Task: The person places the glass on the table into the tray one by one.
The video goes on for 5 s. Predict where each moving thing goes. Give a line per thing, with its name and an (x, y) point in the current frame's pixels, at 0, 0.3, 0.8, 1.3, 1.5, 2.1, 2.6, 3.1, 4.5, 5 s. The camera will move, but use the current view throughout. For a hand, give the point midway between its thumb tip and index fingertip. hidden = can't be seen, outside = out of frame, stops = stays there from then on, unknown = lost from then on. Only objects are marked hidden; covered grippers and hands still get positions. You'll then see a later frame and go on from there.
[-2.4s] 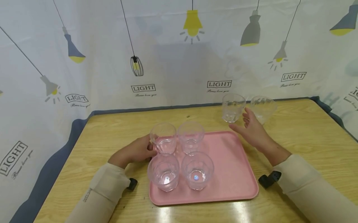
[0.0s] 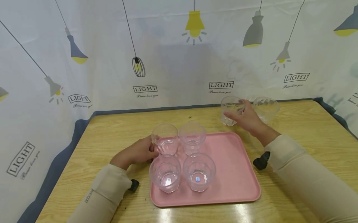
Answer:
clear faceted glass: (232, 111) (231, 111) (229, 113) (228, 119) (227, 122) (224, 131) (225, 135) (227, 137) stops
right hand: (230, 105) (230, 106) (228, 107) (227, 113) (225, 117) (222, 126) (223, 131) (225, 133) (248, 119) (268, 112)

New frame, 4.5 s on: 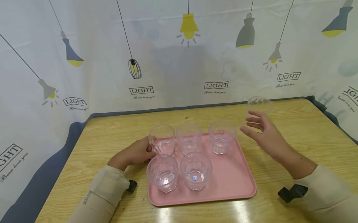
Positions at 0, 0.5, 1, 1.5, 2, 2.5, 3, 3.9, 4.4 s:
clear faceted glass: (259, 109) (259, 109) (259, 109) (259, 109) (258, 111) (258, 110) (258, 110) (255, 122) (254, 131)
right hand: (242, 118) (262, 111) (268, 107) (263, 105) (259, 104) (256, 104) (256, 104) (251, 115) (251, 124)

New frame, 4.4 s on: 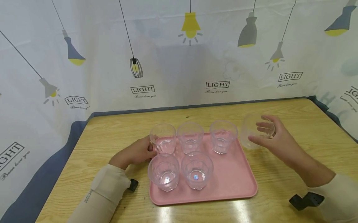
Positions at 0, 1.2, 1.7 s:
clear faceted glass: (256, 131) (239, 160) (233, 166)
right hand: (253, 124) (234, 154) (228, 161)

